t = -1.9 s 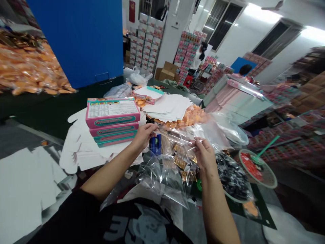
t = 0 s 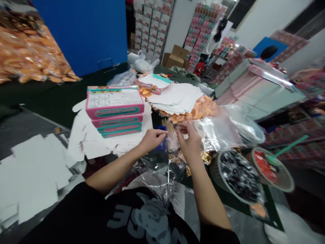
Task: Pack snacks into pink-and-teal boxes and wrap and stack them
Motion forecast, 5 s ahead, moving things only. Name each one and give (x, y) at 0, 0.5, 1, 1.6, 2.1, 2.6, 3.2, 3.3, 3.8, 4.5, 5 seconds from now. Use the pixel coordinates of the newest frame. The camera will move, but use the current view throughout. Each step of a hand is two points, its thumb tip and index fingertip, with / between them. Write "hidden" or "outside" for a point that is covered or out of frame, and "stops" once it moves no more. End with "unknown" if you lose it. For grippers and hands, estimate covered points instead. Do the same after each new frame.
clear plastic bag: (164, 166) (157, 168) (157, 167) (157, 164) (157, 164) (157, 163) (156, 161) (156, 161) (156, 161) (158, 148) (162, 135)
left hand: (165, 134)/(168, 136) (163, 140)/(165, 144) (165, 136)/(165, 143) (165, 133)/(165, 135) (163, 136)/(166, 139) (164, 132)/(163, 136) (164, 132)/(162, 134) (164, 134)/(163, 134) (165, 132)/(163, 134) (158, 115)/(155, 117) (153, 89)/(148, 93)
right hand: (180, 127)/(178, 125) (166, 136)/(165, 133) (169, 132)/(167, 133) (166, 133)/(164, 134) (166, 132)/(165, 133) (167, 133)/(167, 129) (166, 133)/(168, 130) (166, 133)/(168, 130) (166, 133)/(167, 130) (173, 134)/(174, 129) (206, 117)/(195, 115)

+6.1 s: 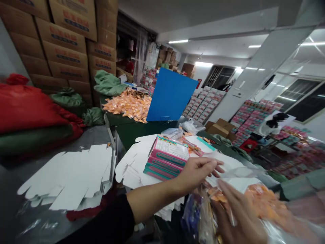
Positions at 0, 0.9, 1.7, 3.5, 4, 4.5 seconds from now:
clear plastic bag: (204, 203) (212, 210) (211, 209) (226, 215) (213, 208) (223, 242)
left hand: (220, 163)/(226, 167) (216, 161)/(212, 161) (218, 168)/(212, 169) (202, 161)/(199, 162) (200, 156)/(197, 158) (246, 213)/(255, 218)
right hand: (213, 196)/(222, 178) (225, 165)/(223, 171) (221, 168)/(218, 170) (317, 204)/outside unknown

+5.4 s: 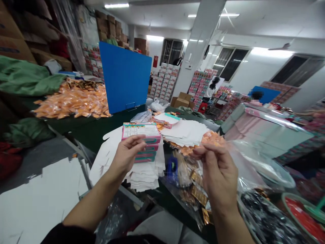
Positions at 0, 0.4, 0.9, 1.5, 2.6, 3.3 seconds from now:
clear plastic bag: (170, 180) (149, 179) (141, 137) stops
left hand: (146, 143)/(143, 135) (110, 135)/(107, 139) (125, 121)/(121, 124) (128, 120)/(124, 124) (127, 122)/(124, 123) (126, 122)/(123, 120)
right hand: (208, 151)/(205, 147) (198, 139)/(195, 140) (157, 119)/(159, 123) (155, 120)/(157, 124) stops

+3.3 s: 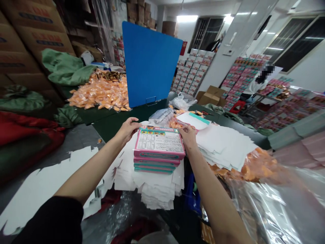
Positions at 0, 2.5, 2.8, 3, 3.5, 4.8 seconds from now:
clear plastic bag: (159, 142) hidden (154, 181) (154, 179) (156, 171) (158, 159)
stack of pink-and-teal boxes: (159, 149) hidden (160, 145) (159, 145) (161, 144) (160, 138)

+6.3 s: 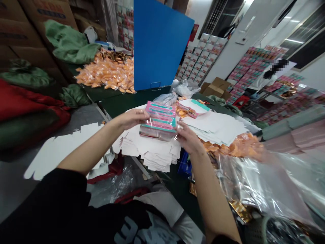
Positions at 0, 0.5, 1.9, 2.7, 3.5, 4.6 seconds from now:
clear plastic bag: (161, 125) (165, 82) (164, 78) (165, 76) (168, 100) (162, 128)
left hand: (151, 116)/(148, 119) (154, 56)/(158, 59) (155, 57)/(157, 58) (155, 58)/(157, 61) (157, 82)/(156, 84) (148, 126)/(145, 127)
right hand: (177, 127)/(176, 122) (178, 101)/(176, 100) (156, 125)/(157, 117) (185, 108)/(175, 106) (199, 105)/(178, 111) (178, 129)/(181, 129)

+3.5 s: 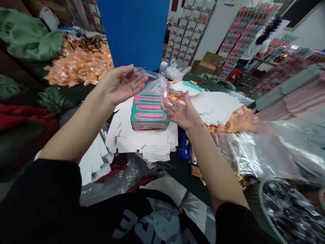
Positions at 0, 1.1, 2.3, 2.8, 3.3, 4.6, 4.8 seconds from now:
clear plastic bag: (152, 88) (152, 121) (151, 132) (149, 123) (149, 121) (155, 101) (152, 100)
stack of pink-and-teal boxes: (150, 113) (150, 113) (150, 113) (150, 113) (150, 111) (153, 99) (150, 100)
left hand: (134, 67)/(132, 70) (136, 122)/(133, 124) (139, 138)/(138, 136) (137, 132)/(136, 133) (138, 130)/(136, 134) (144, 108)/(137, 110) (157, 73)/(156, 77)
right hand: (188, 88)/(167, 98) (170, 119)/(173, 118) (164, 137)/(165, 138) (164, 133)/(165, 136) (163, 132)/(163, 133) (172, 87)/(173, 93) (172, 84)/(173, 91)

